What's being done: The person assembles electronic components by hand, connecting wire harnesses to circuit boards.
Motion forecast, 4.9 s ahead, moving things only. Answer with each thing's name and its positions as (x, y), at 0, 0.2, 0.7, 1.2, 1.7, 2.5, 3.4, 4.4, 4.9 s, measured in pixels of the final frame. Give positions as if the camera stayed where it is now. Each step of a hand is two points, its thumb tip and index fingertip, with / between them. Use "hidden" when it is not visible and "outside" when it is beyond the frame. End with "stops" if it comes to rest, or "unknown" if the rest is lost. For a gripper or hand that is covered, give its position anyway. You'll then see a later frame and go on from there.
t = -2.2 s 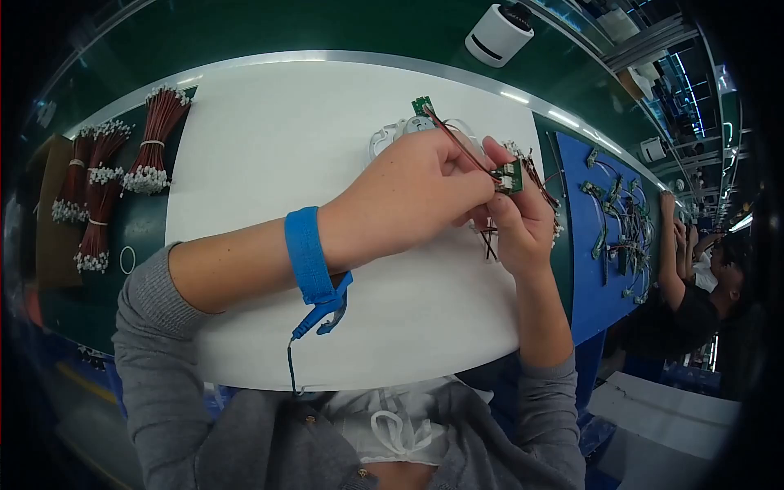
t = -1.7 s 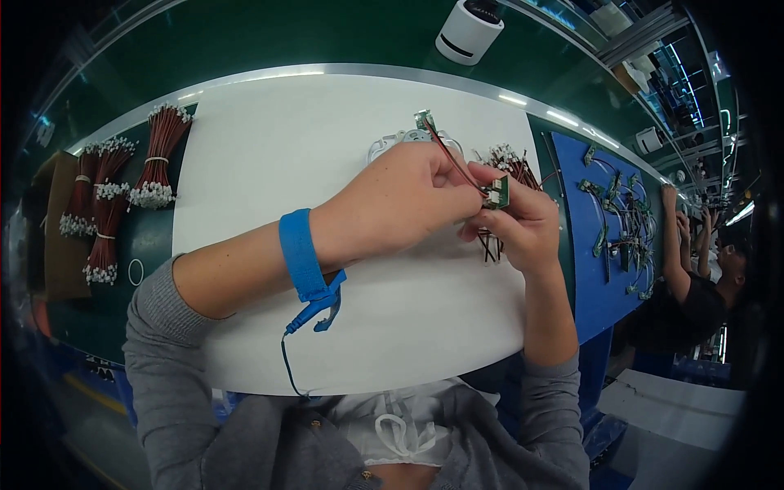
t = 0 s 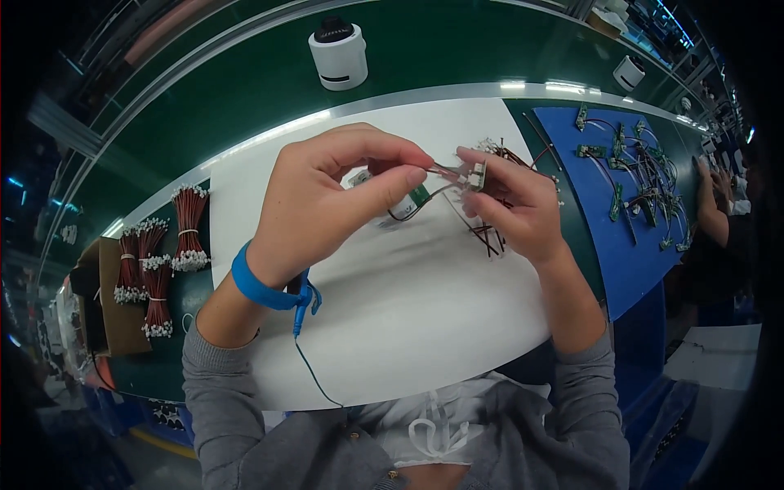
green circuit board with wired sub-boards: (477, 178) (472, 193) (461, 211) (463, 213) (464, 212) (454, 216) (247, 258) hidden hidden
white plastic motor assembly: (390, 200) (390, 200) (390, 200) (390, 200) (390, 200) (390, 200) (390, 200) (112, 268) (183, 63)
left hand: (407, 181)/(414, 162) (418, 199)/(429, 177) (432, 203)/(433, 191) (434, 209)/(436, 194) (433, 212)/(429, 199) (429, 215)/(425, 204) (240, 175)/(237, 142) (145, 201)/(168, 194) (164, 178)/(182, 177)
right hand: (463, 200)/(459, 153) (457, 217)/(451, 168) (454, 212)/(448, 172) (457, 212)/(450, 173) (455, 212)/(446, 172) (449, 220)/(438, 180) (335, 281)/(309, 165) (133, 280)/(75, 228) (192, 55)/(165, 41)

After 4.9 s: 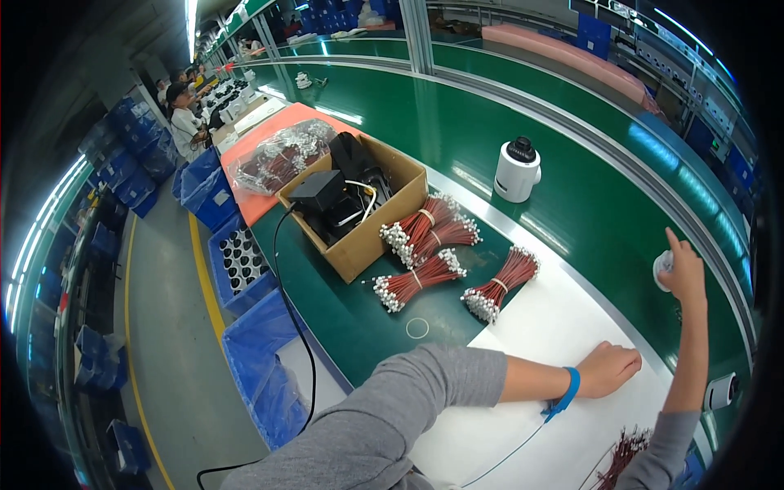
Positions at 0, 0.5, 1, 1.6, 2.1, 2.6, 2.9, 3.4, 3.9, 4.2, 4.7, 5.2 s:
green circuit board with wired sub-boards: hidden hidden (648, 260) (582, 209) stops
white plastic motor assembly: (664, 269) (641, 233) (544, 194) stops
white cylindrical device with black top: (722, 392) (722, 392) (722, 392) (722, 392) (722, 392) (704, 346) (700, 339) (702, 337) (692, 327) stops
left hand: (634, 366)/(631, 370) (638, 356)/(634, 363) (637, 354)/(634, 361) (639, 354)/(636, 358) (635, 355)/(632, 358) (637, 355)/(634, 359) (634, 355)/(631, 359) (649, 370)/(648, 374) (645, 364)/(643, 366) (642, 371)/(641, 373) (638, 384)/(645, 380) (626, 403)/(629, 406)
right hand: (670, 274)/(670, 230) (643, 239)/(649, 196) (660, 267)/(672, 228) (714, 307)/(730, 288) (708, 322)/(721, 308) (720, 327)/(722, 327) (711, 322)/(715, 327) (708, 323)/(721, 323) (676, 396)/(708, 360) (525, 489)/(524, 473) outside/(542, 478) (550, 487)/outside

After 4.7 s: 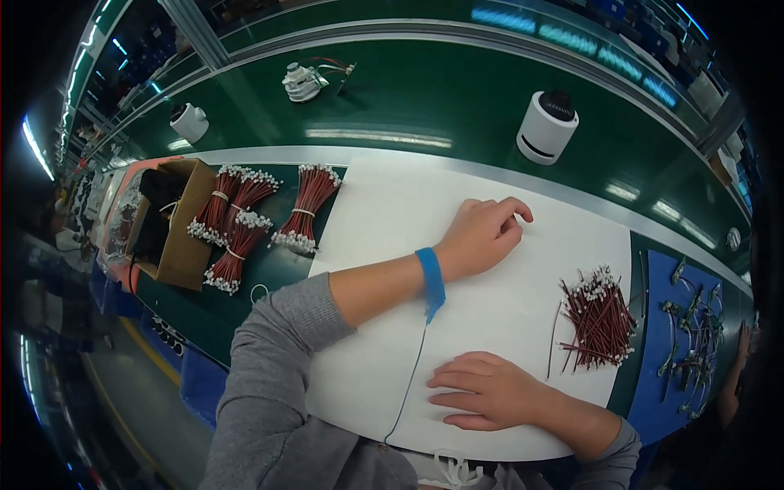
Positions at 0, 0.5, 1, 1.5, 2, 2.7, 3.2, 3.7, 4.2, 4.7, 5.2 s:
loose bunch of red and black wires: (598, 318) (598, 318) (598, 318) (598, 318) (598, 318) (598, 318) (598, 318) (584, 318) (550, 324) (567, 321) (566, 312)
single red and black wire: (643, 284) (643, 284) (643, 284) (643, 284) (643, 284) (644, 292) (623, 290) hidden hidden hidden hidden
left hand: (513, 230)/(523, 220) (516, 258)/(525, 260) (513, 258)/(520, 260) (542, 271)/(547, 272) (543, 273)/(546, 274) (548, 281)/(551, 280) (546, 280)/(549, 281) (516, 266)/(521, 265) (479, 271)/(485, 274) (492, 272)/(497, 273) (481, 272)/(486, 273)
right hand: (449, 419)/(434, 400) (466, 403)/(490, 404) (469, 397)/(492, 398) (503, 397)/(521, 396) (627, 317)/(631, 325) (639, 305)/(641, 313) (625, 309)/(626, 308) (573, 336)/(605, 270) (542, 343)/(568, 276) (561, 336)/(588, 272) (562, 342)/(583, 282)

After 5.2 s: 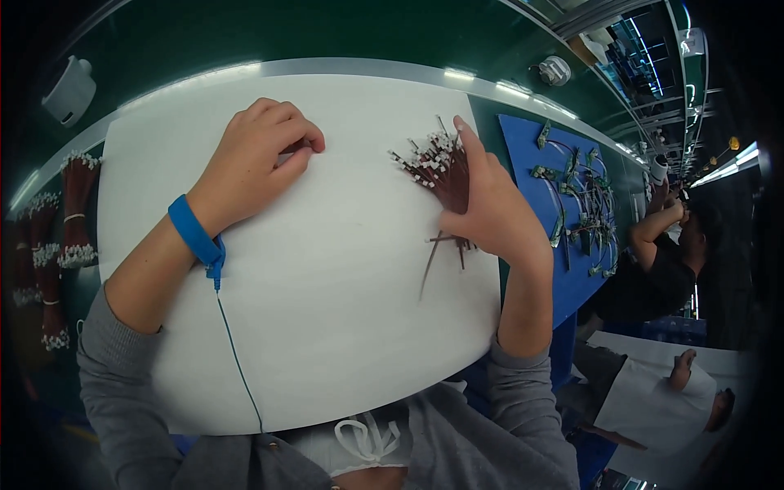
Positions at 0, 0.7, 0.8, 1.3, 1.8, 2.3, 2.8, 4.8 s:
loose bunch of red and black wires: (447, 174) (498, 143) (511, 141) (479, 120) (437, 140) (453, 164) stops
white plastic motor assembly: (554, 70) (554, 70) (554, 70) (554, 70) (554, 70) (554, 70) (554, 70) (331, 274)
left hand: (296, 151)/(306, 150) (294, 154)/(305, 151) (295, 155)/(306, 152) (293, 154)/(304, 151) (291, 151)/(302, 148) (293, 150)/(302, 150) (271, 144)/(285, 140) (322, 342)/(343, 270)
right hand: (456, 215)/(460, 129) (477, 153)/(488, 118) (492, 148)/(500, 118) (469, 144)/(500, 88) (426, 162)/(452, 105) (515, 125)/(486, 96) (510, 27)/(530, 24) (351, 356)/(355, 352)

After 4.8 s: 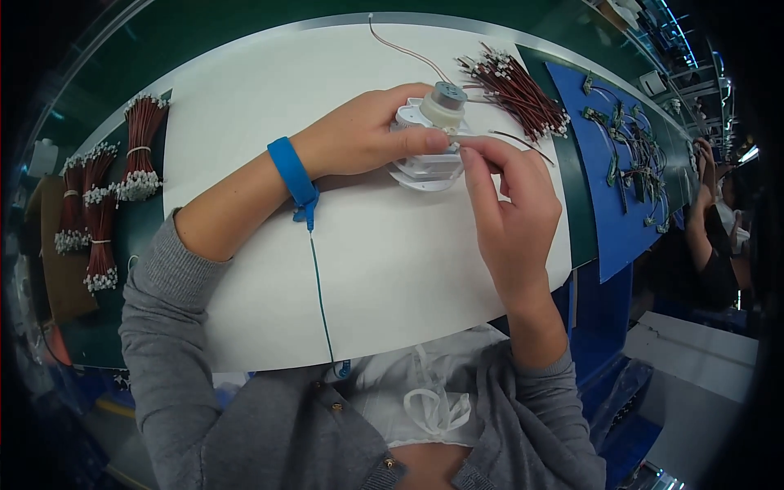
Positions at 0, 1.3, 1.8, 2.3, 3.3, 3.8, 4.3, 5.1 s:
white plastic motor assembly: (430, 137) (439, 111) (441, 127) (439, 131) (415, 127) (409, 117) stops
single red and black wire: (458, 146) (462, 135) (481, 202) (475, 215) (502, 193) (502, 193) (527, 222) (519, 192)
green circuit board with wired sub-boards: (594, 116) (594, 116) (594, 116) (594, 116) (594, 116) (594, 116) (621, 125) (554, 152)
left hand: (442, 141)/(449, 110) (440, 149)/(434, 76) (444, 166)/(458, 87) (434, 168)/(450, 97) (501, 137)/(491, 40) (520, 132)/(474, 46) (586, 246)/(609, 246) (580, 204)/(584, 198)
right hand: (466, 158)/(472, 147) (464, 130)/(452, 135) (460, 145)/(450, 141) (454, 152)/(442, 144) (620, 194)/(609, 182) (666, 159)/(667, 140) (672, 155)/(664, 133) (635, 184)/(623, 151)

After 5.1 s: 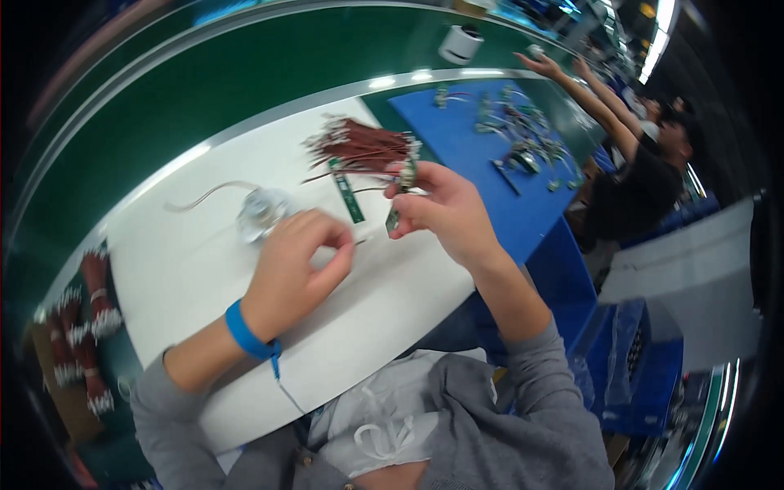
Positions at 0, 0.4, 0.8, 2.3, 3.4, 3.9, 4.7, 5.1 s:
single red and black wire: (343, 245) (300, 234) (296, 230) hidden hidden (310, 230) (305, 227) hidden
green circuit board with wired sub-boards: (408, 175) (393, 196) (390, 198) (385, 208) (394, 193) (393, 213) (371, 204) (367, 203)
left hand: (342, 251)/(343, 244) (271, 243)/(281, 242) (266, 241)/(275, 241) (264, 253)/(273, 251) (267, 234)/(285, 222) (183, 193)/(180, 224) (234, 225)/(245, 207) (251, 242)/(262, 224)
right hand: (395, 201)/(388, 173) (294, 246)/(289, 206) (285, 251)/(278, 207) (292, 259)/(282, 219) (324, 234)/(319, 192) (336, 243)/(329, 203) (297, 242)/(278, 202) (301, 252)/(282, 208)

